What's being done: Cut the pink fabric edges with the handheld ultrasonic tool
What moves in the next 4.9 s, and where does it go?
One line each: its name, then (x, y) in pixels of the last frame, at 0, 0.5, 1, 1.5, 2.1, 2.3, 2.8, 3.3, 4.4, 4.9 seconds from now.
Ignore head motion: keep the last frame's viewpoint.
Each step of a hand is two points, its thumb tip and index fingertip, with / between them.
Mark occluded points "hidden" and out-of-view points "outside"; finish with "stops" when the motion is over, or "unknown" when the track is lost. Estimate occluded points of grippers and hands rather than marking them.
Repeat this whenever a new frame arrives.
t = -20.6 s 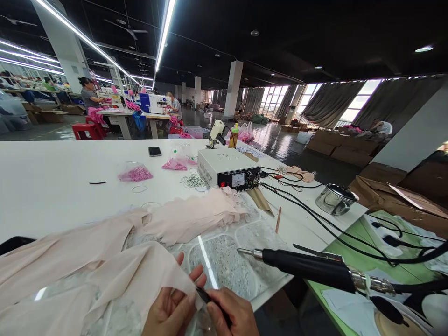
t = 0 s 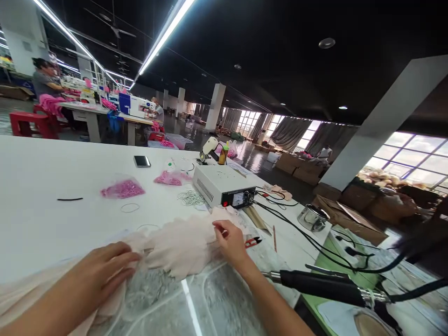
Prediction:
black handheld ultrasonic tool: (321, 286) (321, 286) (321, 286) (321, 286) (321, 286) (321, 286) (321, 286) (321, 286) (326, 275) (323, 274)
pale pink fabric piece with strap: hidden (201, 230) (188, 274) (191, 306) (198, 292) (203, 284) (201, 277) (199, 279) (195, 286) (194, 284)
left hand: (145, 264)/(148, 261) (184, 235)/(181, 240) unknown
right hand: (212, 230)/(208, 227) (222, 238)/(219, 227) (225, 262)/(216, 259) (257, 303)/(246, 295) (260, 294)/(257, 301) (274, 294)/(271, 300) (284, 301)/(280, 307) (303, 303)/(299, 295) (328, 273)/(311, 266) (323, 272)/(308, 265)

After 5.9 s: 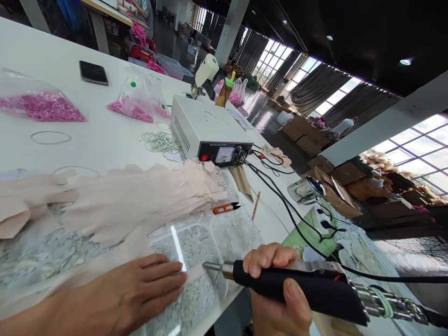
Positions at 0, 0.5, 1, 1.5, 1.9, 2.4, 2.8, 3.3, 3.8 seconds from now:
black handheld ultrasonic tool: (300, 287) (298, 299) (289, 300) (294, 310) (295, 312) (311, 309) (321, 284) (321, 266) (321, 263)
pale pink fabric piece with strap: (119, 257) (113, 261) (110, 261) (111, 260) (110, 260) (114, 256) (129, 238) (143, 223) (149, 217)
left hand: (142, 298)/(185, 298) (160, 302)/(186, 299) (163, 303)/(190, 299) (163, 302)/(185, 295) (163, 307)/(184, 301) (164, 288)/(186, 292) (157, 268)/(185, 276) (171, 268)/(193, 266) (174, 268)/(199, 267)
right hand: (291, 281)/(278, 266) (298, 296)/(280, 275) (281, 288)/(268, 275) (291, 305)/(274, 285) (289, 306)/(273, 288) (290, 291)/(280, 274) (290, 265)/(285, 253) (295, 251)/(288, 242) (296, 248)/(288, 239)

